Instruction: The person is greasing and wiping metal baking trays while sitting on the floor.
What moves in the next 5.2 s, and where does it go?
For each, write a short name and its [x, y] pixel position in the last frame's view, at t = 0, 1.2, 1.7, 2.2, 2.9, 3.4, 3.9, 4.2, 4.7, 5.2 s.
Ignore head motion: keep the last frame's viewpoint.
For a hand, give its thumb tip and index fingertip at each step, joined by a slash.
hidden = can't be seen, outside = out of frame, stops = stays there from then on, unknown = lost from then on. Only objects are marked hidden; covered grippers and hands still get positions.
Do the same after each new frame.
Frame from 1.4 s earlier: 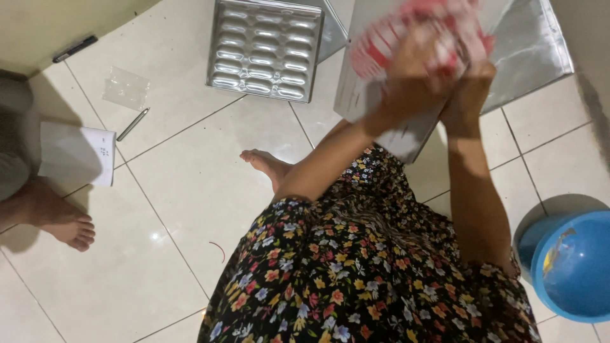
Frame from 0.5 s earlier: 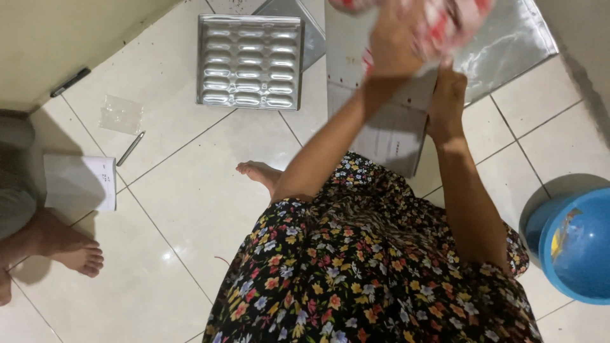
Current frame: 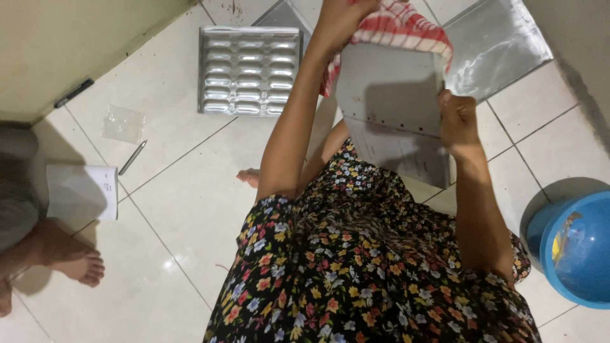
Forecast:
flat rectangular metal baking tray: [393, 100] [425, 67] [384, 57] [395, 69] [408, 73] [407, 81] [404, 76] [407, 79] [404, 84] [408, 85]
red and white checkered cloth: [391, 29] [363, 150] stops
wooden-handled pastry brush: hidden hidden hidden hidden [370, 77] [368, 85] [367, 86] [429, 72] [403, 84] [383, 95]
left hand: [376, 7]/[373, 1] [353, 62]/[355, 57] [325, 70]/[320, 60] [333, 75]/[329, 69] [340, 68]/[343, 70] [338, 70]/[339, 67] [335, 66]/[332, 66] [331, 68]/[331, 67] [334, 71]/[331, 68] [337, 71]/[340, 68]
right hand: [444, 94]/[445, 124] [396, 138]/[398, 104] unknown

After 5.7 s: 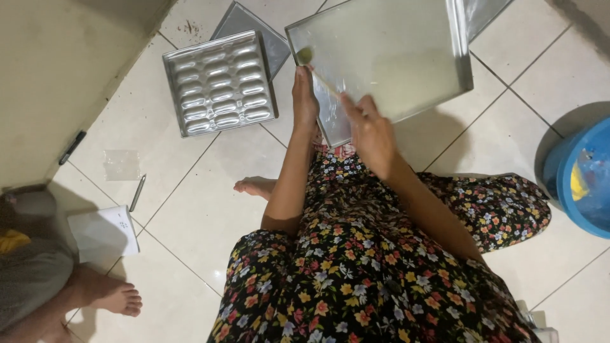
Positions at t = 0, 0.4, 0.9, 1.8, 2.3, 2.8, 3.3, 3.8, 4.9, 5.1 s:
flat rectangular metal baking tray: [381, 59] [373, 55] [368, 44] [374, 48] [359, 57] [345, 65] [366, 67] [391, 71] [396, 80] [372, 67]
wooden-handled pastry brush: [335, 94] [361, 73] [346, 123] [371, 136] [430, 113] [447, 112] [405, 126] [362, 115] [355, 62] [347, 106]
left hand: [298, 71]/[306, 64] [291, 71]/[294, 66] [279, 56]/[289, 56] [287, 53]/[285, 46] [266, 48]/[262, 27] [253, 53]/[261, 40] [270, 59]/[272, 43] [309, 66]/[302, 43] [310, 70]/[301, 46] [293, 64]/[282, 40]
right hand: [359, 100]/[358, 88] [371, 90]/[374, 99] [372, 129]/[353, 114] [402, 136]/[378, 129] [457, 107]/[444, 111] [487, 108]/[456, 108] [434, 119]/[412, 120] [385, 111]/[367, 111] [379, 78]/[371, 70] [365, 106]/[357, 103]

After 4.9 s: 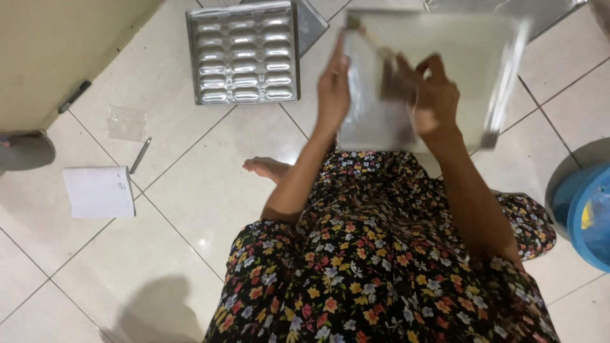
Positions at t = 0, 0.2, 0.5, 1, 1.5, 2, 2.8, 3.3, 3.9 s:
flat rectangular metal baking tray: [427, 81] [405, 64] [419, 77] [415, 84] [414, 84] [413, 65] [395, 61] [390, 62] [403, 74]
wooden-handled pastry brush: [389, 56] [373, 101] [389, 63] [395, 58] [400, 49] [373, 68] [457, 49] [458, 54] [445, 82]
left hand: [341, 58]/[335, 31] [325, 49]/[316, 21] [336, 53]/[331, 25] [332, 56]/[329, 28] [329, 57]/[323, 30] [325, 56]/[316, 27] [316, 67]/[304, 41] [311, 65]/[300, 41] [335, 75]/[318, 48]
right hand: [410, 76]/[404, 66] [391, 103]/[383, 99] [411, 78]/[403, 70] [413, 74]/[408, 68] [417, 66]/[406, 58] [391, 75]/[393, 73] [460, 60]/[469, 58] [461, 79]/[459, 57] [452, 107]/[453, 83]

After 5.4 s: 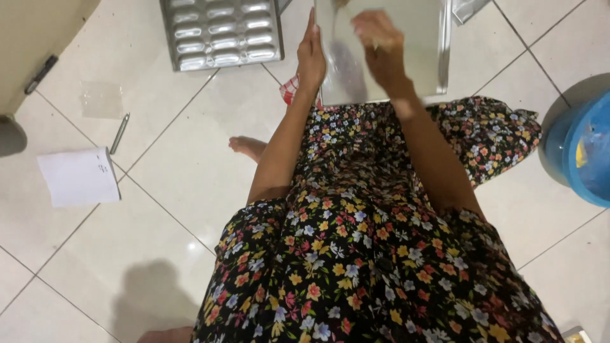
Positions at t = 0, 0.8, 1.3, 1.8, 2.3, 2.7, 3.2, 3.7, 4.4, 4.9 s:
flat rectangular metal baking tray: [383, 33] [400, 40] [401, 44] [398, 46] [395, 47] [399, 44] [387, 28] [386, 38] [386, 27] [391, 33]
wooden-handled pastry brush: [360, 29] [363, 78] [363, 76] [368, 58] [373, 38] [368, 78] [376, 89] [374, 108] [379, 114] [369, 80]
left hand: [316, 30]/[312, 11] [317, 35]/[319, 17] [317, 34]/[319, 22] [317, 35]/[319, 22] [317, 37]/[318, 25] [318, 39]/[318, 24] [306, 38]/[301, 19] [309, 40]/[306, 24] [307, 35]/[304, 17] [312, 38]/[308, 20]
right hand: [359, 29]/[352, 36] [355, 74]/[354, 80] [357, 72]/[353, 76] unknown

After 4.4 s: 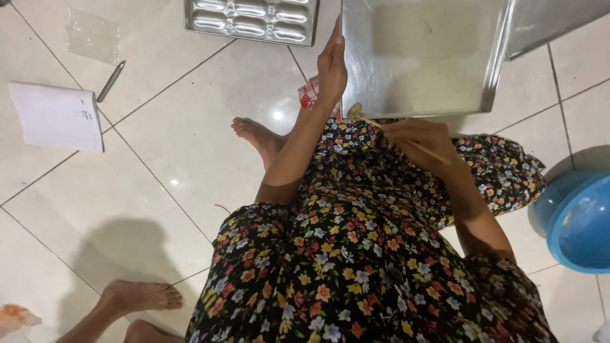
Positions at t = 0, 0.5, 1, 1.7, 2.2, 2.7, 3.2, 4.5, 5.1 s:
flat rectangular metal baking tray: [422, 50] [425, 56] [425, 63] [429, 61] [428, 68] [431, 71] stops
wooden-handled pastry brush: [400, 136] [397, 101] [392, 62] [401, 114] [394, 74] [408, 62] [410, 96] [422, 60] [427, 63]
left hand: [341, 39]/[340, 19] [344, 43]/[343, 23] [348, 44]/[347, 21] [349, 42]/[348, 22] [347, 46]/[348, 25] [355, 49]/[352, 28] [358, 46]/[357, 24] [357, 47]/[356, 26] [357, 51]/[357, 30]
right hand: [390, 136]/[385, 131] [388, 102]/[383, 99] [382, 63]/[385, 63] [392, 103]/[393, 113] [391, 72]/[387, 70] [402, 62]/[398, 60] [412, 96]/[401, 85] [419, 61]/[414, 56] [422, 61]/[421, 58]

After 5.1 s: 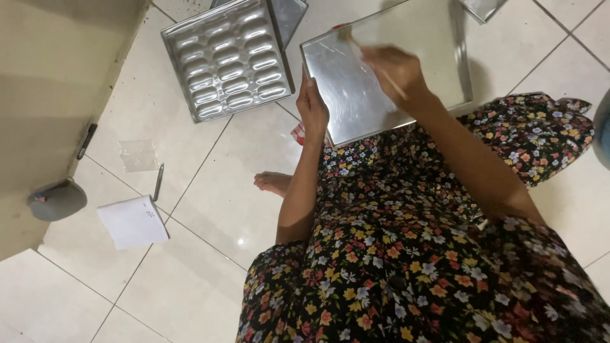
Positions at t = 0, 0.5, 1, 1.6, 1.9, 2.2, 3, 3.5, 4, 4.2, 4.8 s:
wooden-handled pastry brush: [374, 65] [393, 111] [389, 77] [382, 40] [347, 88] [348, 71] [414, 40] [427, 34] [338, 80] [398, 49] [359, 66]
right hand: [369, 66]/[366, 64] [383, 101]/[386, 105] [376, 77]/[375, 76] [369, 40]/[365, 38] [355, 93]/[338, 87] [339, 82]/[336, 73] [418, 36]/[409, 33] [422, 35]/[418, 22] [338, 78]/[331, 68] [392, 53]/[395, 54] [353, 59]/[353, 62]

